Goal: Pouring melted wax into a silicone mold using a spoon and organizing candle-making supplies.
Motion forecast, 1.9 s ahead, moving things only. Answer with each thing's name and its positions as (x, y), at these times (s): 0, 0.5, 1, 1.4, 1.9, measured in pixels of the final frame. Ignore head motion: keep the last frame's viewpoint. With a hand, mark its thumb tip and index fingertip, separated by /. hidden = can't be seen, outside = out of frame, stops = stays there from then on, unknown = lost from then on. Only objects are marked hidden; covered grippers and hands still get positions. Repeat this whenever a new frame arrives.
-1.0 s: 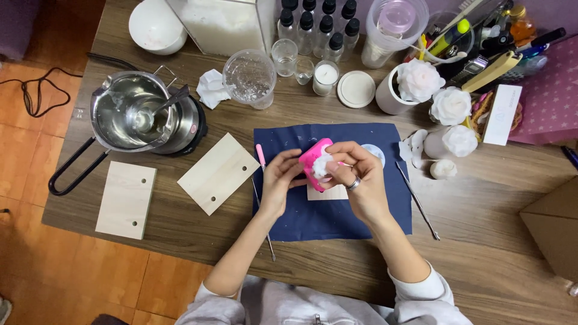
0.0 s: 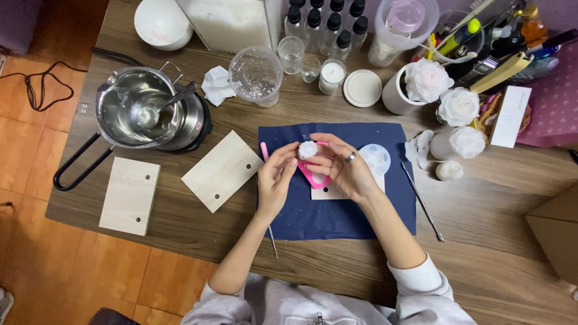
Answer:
small white wax flower: (308, 150) (308, 151) (306, 158) (304, 160) (283, 155)
left hand: (295, 159)/(298, 143) (297, 159)/(298, 144) (306, 163)/(300, 147) (312, 168)/(304, 151) (283, 156)/(282, 148)
right hand: (330, 141)/(309, 135) (330, 143)/(309, 136) (325, 153)/(311, 140) (322, 153)/(309, 136) (328, 159)/(317, 138)

